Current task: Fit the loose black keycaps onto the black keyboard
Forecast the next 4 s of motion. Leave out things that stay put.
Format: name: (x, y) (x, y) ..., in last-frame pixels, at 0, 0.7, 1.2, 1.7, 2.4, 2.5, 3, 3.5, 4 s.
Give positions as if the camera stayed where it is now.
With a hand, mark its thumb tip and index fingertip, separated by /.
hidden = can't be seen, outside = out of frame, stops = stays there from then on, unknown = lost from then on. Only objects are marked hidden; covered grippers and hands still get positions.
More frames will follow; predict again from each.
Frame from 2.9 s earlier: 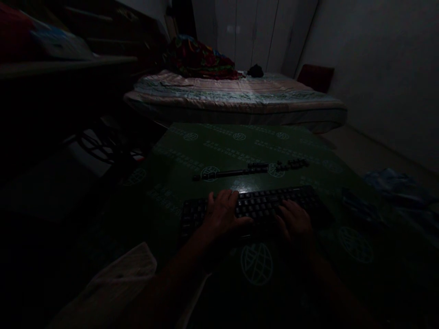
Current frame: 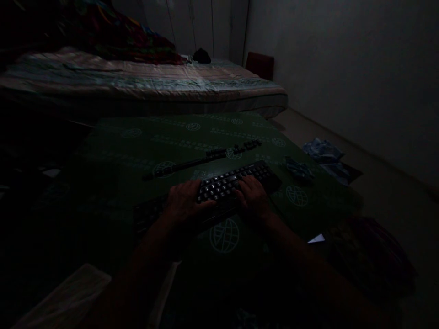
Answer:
left hand: (212, 200)/(203, 186) (212, 207)/(201, 189) (213, 209)/(201, 191) (212, 208)/(202, 192) (213, 207)/(202, 193) (213, 207)/(201, 192) (213, 207)/(202, 193) (212, 208)/(201, 193) (211, 210)/(201, 193)
right hand: (236, 191)/(236, 186) (236, 196)/(235, 188) (237, 197)/(235, 189) (238, 197)/(237, 189) (239, 198)/(238, 189) (238, 198)/(237, 189) (238, 198)/(237, 190) (237, 199)/(234, 191) (216, 169)/(214, 168)

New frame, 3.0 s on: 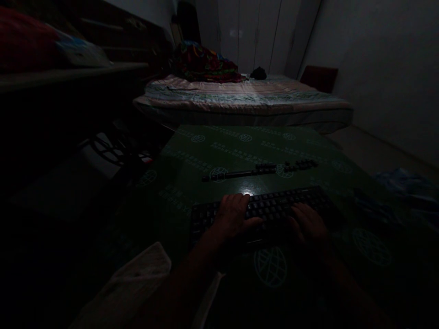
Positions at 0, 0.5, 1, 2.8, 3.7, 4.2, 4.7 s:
black keycap: (258, 166) (258, 166) (258, 166) hidden (273, 213) (269, 215) (270, 220)
right hand: (290, 219)/(289, 209) (291, 221)/(288, 211) (269, 181)/(266, 180) unknown

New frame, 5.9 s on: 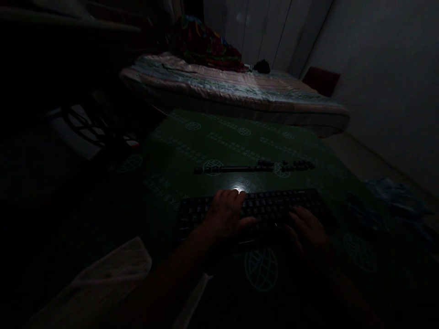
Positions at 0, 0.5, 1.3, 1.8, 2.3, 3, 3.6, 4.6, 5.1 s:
black keycap: (261, 163) (261, 163) (261, 163) (256, 165) (259, 159) (275, 211) (269, 212) (271, 221) (272, 225)
right hand: (288, 228)/(287, 215) (286, 215)/(284, 206) (262, 162)/(261, 163) (261, 164)/(262, 166) (260, 162)/(259, 163) (280, 227)/(274, 222) (276, 227)/(269, 222) (271, 236)/(269, 227) (278, 233)/(277, 218)

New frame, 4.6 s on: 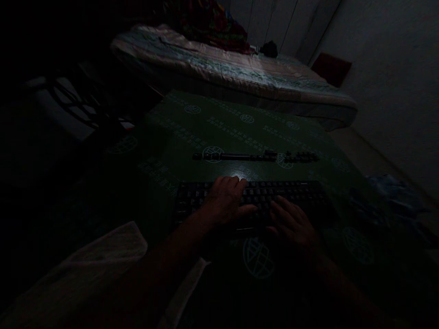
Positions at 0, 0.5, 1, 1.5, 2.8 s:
right hand: (270, 226)/(269, 217) (278, 223)/(277, 209) (283, 216)/(286, 205) stops

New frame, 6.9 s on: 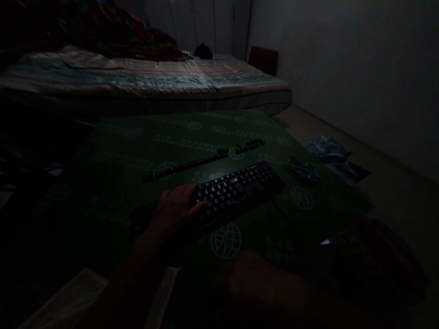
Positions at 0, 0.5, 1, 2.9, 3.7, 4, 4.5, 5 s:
black keycap: (220, 151) (220, 151) (220, 151) (217, 152) (229, 224) (230, 231) (230, 230) (227, 222)
black keycap: (226, 150) (226, 150) (226, 150) (223, 151) (234, 223) (236, 230) (237, 229) (240, 212)
left hand: (204, 202)/(198, 189) (201, 203)/(195, 192) (202, 206)/(194, 193) (200, 210)/(194, 194) (222, 229)/(227, 227) (227, 237)/(231, 238) (228, 239)/(233, 239) (227, 232)/(231, 228)
right hand: (220, 315)/(224, 296) (224, 290)/(224, 277) unknown

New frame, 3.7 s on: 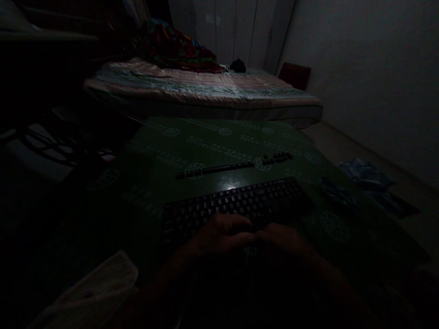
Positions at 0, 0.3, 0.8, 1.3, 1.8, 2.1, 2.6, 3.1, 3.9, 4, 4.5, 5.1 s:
black keycap: (256, 235) (257, 243) (259, 242) (255, 232) (252, 228) (252, 228) (252, 229) (252, 230) (255, 229) (257, 222) (263, 216) (266, 216)
black keycap: (259, 235) (261, 243) (262, 242) (266, 225) (267, 205) stops
left hand: (252, 239)/(255, 238) (253, 248)/(256, 251) (255, 251)/(259, 252) (255, 243)/(257, 240) (251, 237)/(254, 236) (251, 237)/(253, 237) (251, 238)/(254, 236) (251, 239)/(253, 238) (254, 237)/(256, 234) (256, 234)/(259, 227) (265, 235)/(266, 221) (268, 229)/(268, 222)
right hand: (264, 245)/(253, 242) (268, 255)/(259, 248) (269, 253)/(259, 251) (274, 237)/(263, 233) (274, 213)/(269, 214) (273, 213)/(268, 212) (273, 214)/(267, 211) (263, 226)/(266, 213) (278, 224)/(276, 212) (276, 223)/(275, 212) (272, 223)/(271, 212) (272, 223)/(272, 212)

